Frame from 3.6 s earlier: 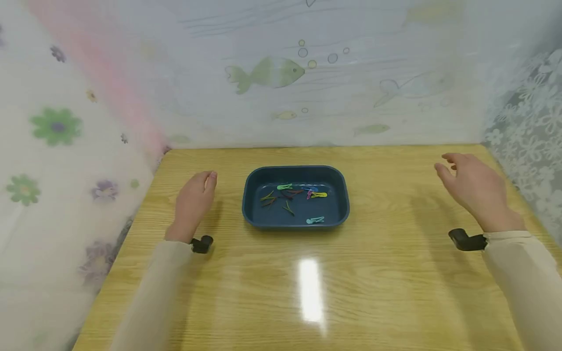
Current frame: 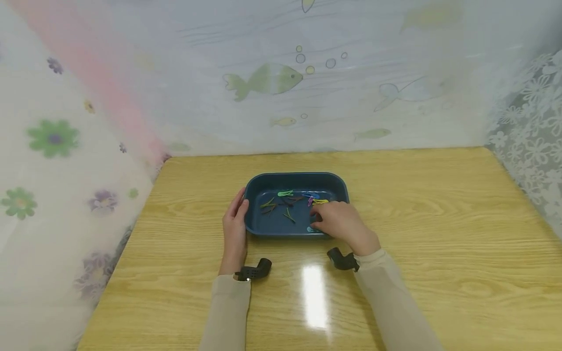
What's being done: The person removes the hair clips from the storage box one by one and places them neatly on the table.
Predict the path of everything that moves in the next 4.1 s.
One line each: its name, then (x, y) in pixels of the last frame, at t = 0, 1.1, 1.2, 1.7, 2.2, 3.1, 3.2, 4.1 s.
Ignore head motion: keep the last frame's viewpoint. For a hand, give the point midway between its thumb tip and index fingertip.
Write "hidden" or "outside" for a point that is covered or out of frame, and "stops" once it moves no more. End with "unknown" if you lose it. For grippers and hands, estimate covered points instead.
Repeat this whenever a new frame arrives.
light blue hair clip: (311, 229) (313, 231) (313, 232) (306, 221) (306, 211) (320, 201) (322, 198) (350, 190)
right hand: (308, 223) (312, 222) (312, 223) (308, 219) (308, 212) (324, 202) (326, 200) (353, 191)

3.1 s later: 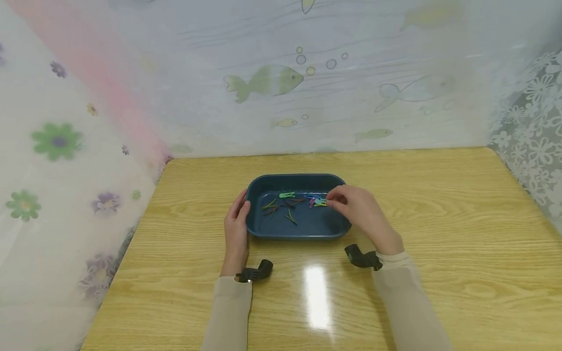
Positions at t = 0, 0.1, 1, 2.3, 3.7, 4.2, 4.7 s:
light blue hair clip: (321, 202) (323, 199) (350, 191) (375, 193) (381, 198) stops
right hand: (325, 202) (327, 201) (354, 192) (379, 193) (385, 200) (386, 197) (384, 189)

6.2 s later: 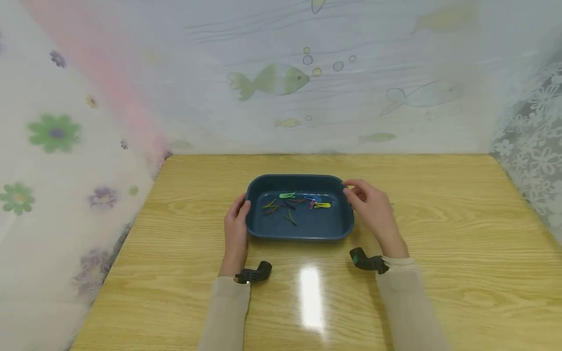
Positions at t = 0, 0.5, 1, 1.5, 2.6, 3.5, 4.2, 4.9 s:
yellow hair clip: (290, 217) (290, 217) (290, 217) (290, 217) (290, 217) (292, 213) (298, 205) (311, 201)
right hand: (340, 187) (322, 192) (304, 193) (289, 199) (285, 218) (290, 215) (296, 204) (311, 205)

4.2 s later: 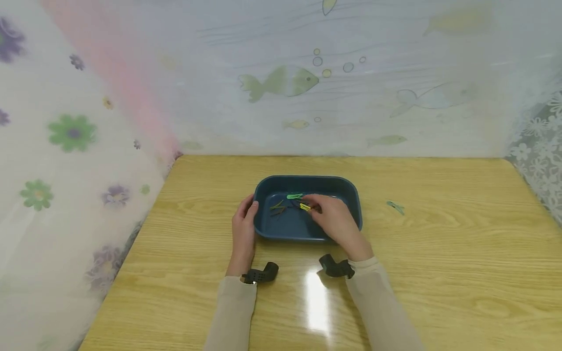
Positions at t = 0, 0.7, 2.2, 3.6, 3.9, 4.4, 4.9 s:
yellow hair clip: (306, 207) (319, 203) (371, 194) (404, 204) stops
right hand: (304, 206) (319, 207) (367, 193) (405, 199) (408, 203) stops

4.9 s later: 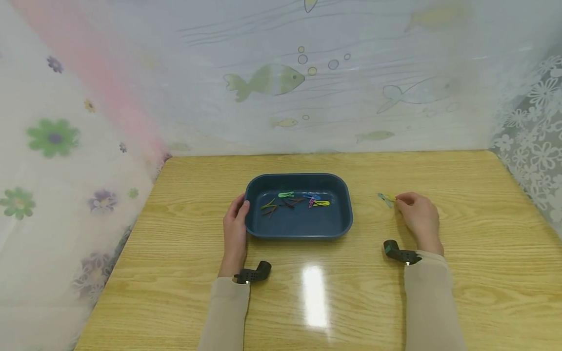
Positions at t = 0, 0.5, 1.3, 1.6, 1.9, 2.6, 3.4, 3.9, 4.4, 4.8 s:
right hand: (395, 199) (395, 199) (392, 199) (395, 197) (397, 190) (369, 189) (340, 192) (317, 187) (315, 192) (316, 199)

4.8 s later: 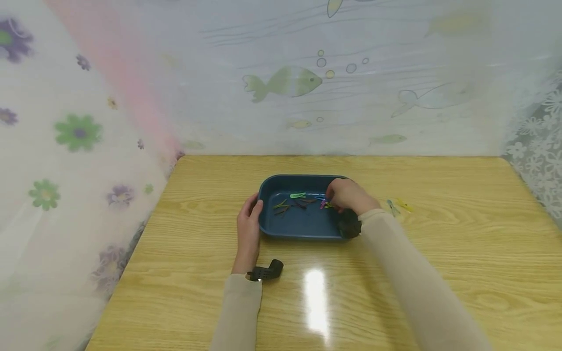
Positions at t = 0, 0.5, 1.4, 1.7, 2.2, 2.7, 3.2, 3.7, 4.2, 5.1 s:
yellow hair clip: (329, 206) (329, 206) (327, 206) (330, 203) (333, 204) (339, 200) (341, 203) (348, 212) (357, 207) (377, 202)
right hand: (328, 200) (328, 202) (325, 204) (321, 200) (325, 205) (332, 198) (340, 204) (348, 214) (357, 209) (380, 200)

